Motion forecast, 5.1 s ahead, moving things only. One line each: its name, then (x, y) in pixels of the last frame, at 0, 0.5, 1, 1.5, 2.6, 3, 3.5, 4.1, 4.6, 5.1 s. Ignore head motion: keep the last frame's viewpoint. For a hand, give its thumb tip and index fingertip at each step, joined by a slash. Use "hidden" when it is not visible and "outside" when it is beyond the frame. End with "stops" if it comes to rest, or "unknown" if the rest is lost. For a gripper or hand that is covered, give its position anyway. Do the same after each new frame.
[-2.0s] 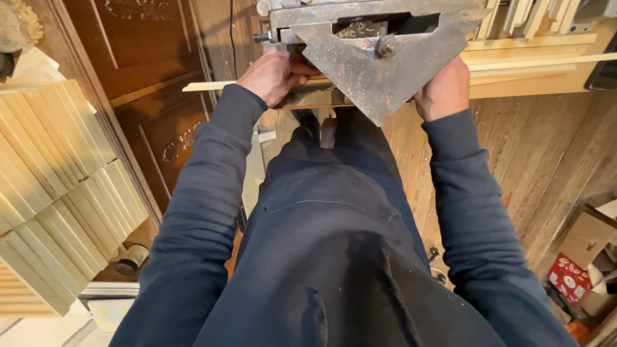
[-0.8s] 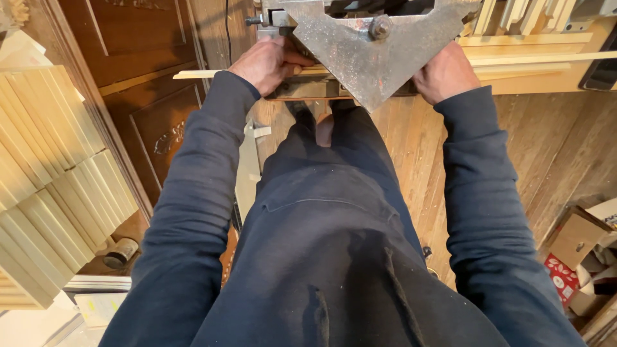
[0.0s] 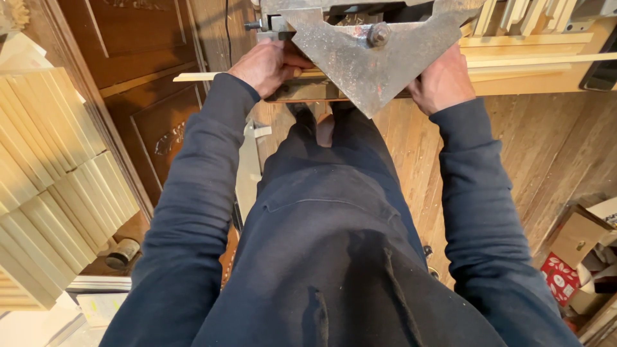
long thin wooden strip: (485, 64) (484, 62) (483, 63) (483, 61) (503, 63) (487, 62) stops
short mitered wooden strip: (245, 75) (246, 73) (245, 73) (246, 72) (259, 71) (256, 72) (258, 69) (256, 69) (258, 70) (261, 70)
left hand: (293, 69)/(307, 62) (294, 69)/(303, 60) (293, 69)/(303, 60) (295, 67)/(306, 59) (302, 70)/(313, 61) stops
right hand: (403, 71)/(409, 48) (406, 76)/(402, 63) (404, 78)/(397, 67) (382, 82)/(386, 59) (400, 80)/(406, 66) (395, 69)/(411, 45) (399, 72)/(402, 52) (399, 74)/(402, 55) stops

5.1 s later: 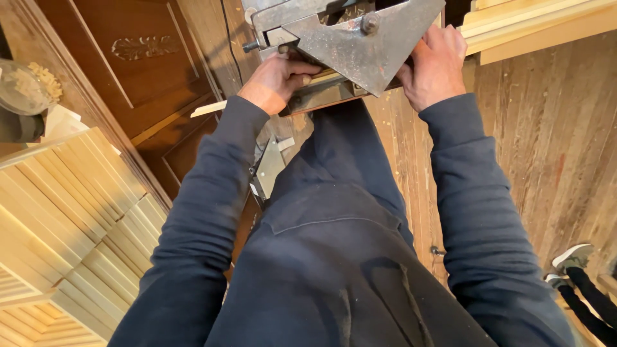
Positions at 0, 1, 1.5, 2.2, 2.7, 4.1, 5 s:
long thin wooden strip: (486, 31) (488, 31) (480, 29) (470, 36) (466, 33) (485, 34) (477, 25)
short mitered wooden strip: (264, 93) (264, 93) (261, 94) (261, 96) (256, 93) (248, 103) (248, 103)
left hand: (305, 80)/(315, 67) (306, 78)/(315, 68) (302, 80)/(311, 69) (302, 81)/(310, 71) (301, 84)/(309, 77) (286, 91)/(294, 80) (285, 89)/(293, 81)
right hand: (400, 66)/(399, 47) (403, 67)/(401, 46) (402, 64)/(400, 46) (398, 66)/(396, 44) (394, 75)/(396, 55) (396, 69)/(393, 52) (377, 101)/(374, 89)

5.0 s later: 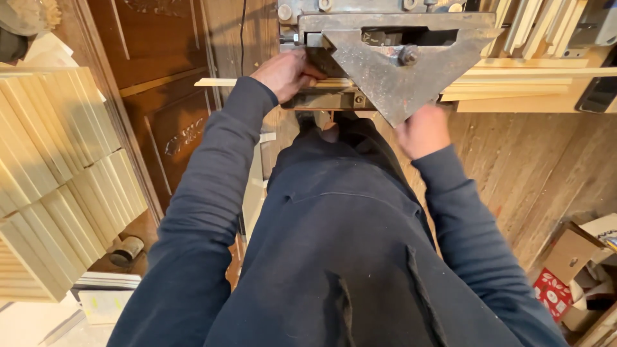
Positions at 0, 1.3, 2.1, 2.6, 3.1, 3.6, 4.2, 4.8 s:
long thin wooden strip: (492, 72) (490, 70) (495, 68) (505, 68) (507, 65) (513, 67) (465, 75) (473, 99)
short mitered wooden strip: (272, 83) (269, 83) (270, 81) (270, 81) (271, 79) (275, 77) (299, 59) (313, 61)
left hand: (311, 80)/(320, 75) (310, 81)/(313, 72) (312, 79)/(306, 74) (310, 78)/(315, 71) (312, 77)/(316, 70) (314, 75)/(309, 64) (331, 53)/(333, 52) (342, 60)/(346, 52)
right hand: (396, 113)/(397, 101) (350, 92)/(354, 107) (368, 107)/(369, 105) (423, 66)/(426, 51) (427, 66)/(431, 52) (446, 46)/(457, 39) (397, 108)/(400, 109) (324, 97)/(334, 59)

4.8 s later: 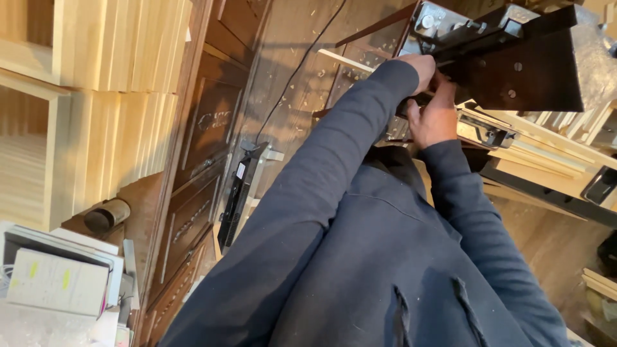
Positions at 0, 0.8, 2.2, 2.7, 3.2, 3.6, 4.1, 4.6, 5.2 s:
long thin wooden strip: (545, 136) (533, 127) (545, 129) (585, 130) (591, 112) (598, 119) (602, 116) (589, 117) (605, 110)
short mitered wooden strip: (390, 74) (388, 73) (394, 74) (385, 71) (392, 67) (387, 70) (392, 71) (397, 66) (398, 64)
left hand: (420, 80)/(423, 76) (378, 77)/(374, 68) (270, 43)/(270, 30) (429, 78)/(427, 75) (419, 78)/(419, 76) (421, 79)/(420, 76) (425, 82)/(426, 79) (429, 79)/(428, 75) (431, 78)/(430, 75)
right hand: (410, 102)/(436, 70) (410, 107)/(429, 85) (422, 111)/(437, 85) (420, 114)/(439, 84) (424, 115)/(443, 84) (557, 119)/(563, 118) (552, 96)/(573, 96) (523, 120)/(535, 124) (554, 89)/(562, 97)

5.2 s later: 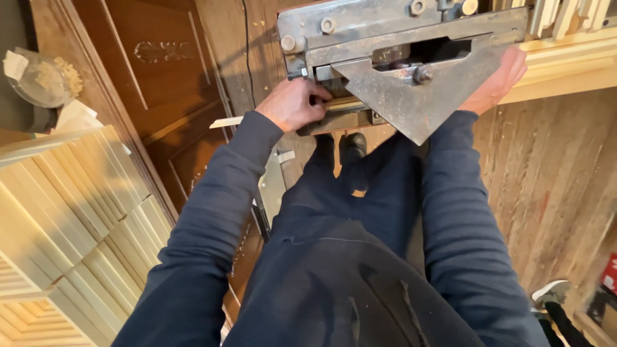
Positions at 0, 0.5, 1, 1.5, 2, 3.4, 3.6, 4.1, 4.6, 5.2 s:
long thin wooden strip: (535, 56) (532, 63) (528, 66) (531, 65) (530, 67) (530, 64) (532, 62) (528, 73) (509, 73) (509, 73)
short mitered wooden strip: (285, 112) (283, 115) (283, 116) (286, 114) (289, 113) (256, 120) (251, 123) (250, 136) (314, 198) (328, 205)
short mitered wooden strip: hidden hidden hidden hidden hidden hidden hidden (252, 144) (308, 196) (324, 201)
left hand: (323, 109)/(327, 98) (322, 110)/(328, 100) (323, 110)/(327, 99) (324, 110)/(327, 99) (328, 108)/(330, 96) (290, 117)/(297, 109) (288, 122)/(293, 110) (284, 136)/(286, 124) (326, 191)/(330, 182) (329, 217)/(337, 199)
right hand: (473, 45)/(490, 47) (470, 45)/(485, 59) (474, 44)/(486, 54) (474, 46)/(483, 56) (476, 42)/(484, 58) (479, 63)/(490, 66) (485, 63)/(494, 64) (496, 61)/(497, 58) (338, 183)/(330, 168) (356, 185)/(343, 178)

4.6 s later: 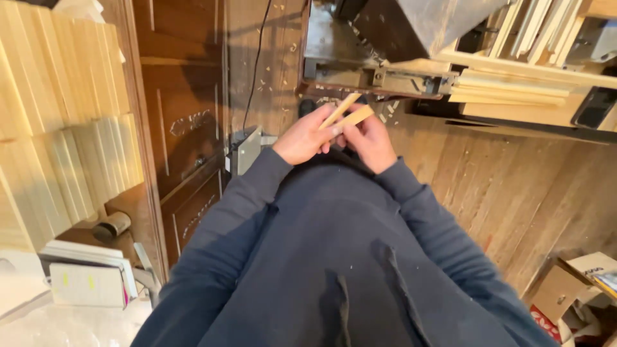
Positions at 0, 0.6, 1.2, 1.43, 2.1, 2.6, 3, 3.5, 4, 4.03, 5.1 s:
short mitered wooden strip: (323, 132) (337, 139) (344, 142) (351, 140) (426, 131) (366, 138) (389, 137) (551, 136) (561, 114) (562, 113) (534, 110)
short mitered wooden strip: (318, 127) (334, 134) (369, 129) (383, 128) (425, 122) (363, 131) (386, 130) (403, 127) (435, 124) (435, 122) (426, 128)
left hand: (338, 124)/(344, 118) (337, 148)/(346, 137) (337, 149)/(346, 150) (342, 149)/(352, 149) (356, 118)/(363, 133) (360, 153)/(355, 151) (382, 147)/(377, 144) (411, 137)/(402, 136) (441, 131)/(435, 121) (441, 130)/(435, 120) (434, 133)/(425, 126)
right hand: (351, 120)/(346, 105) (371, 120)/(358, 116) (386, 120)/(371, 113) (394, 115)/(379, 114) (498, 115)/(477, 113) (418, 115)/(409, 120) (445, 140)/(436, 131) (587, 135)/(571, 131) (595, 114)/(575, 108) (597, 112)/(576, 107) (575, 113)/(545, 103)

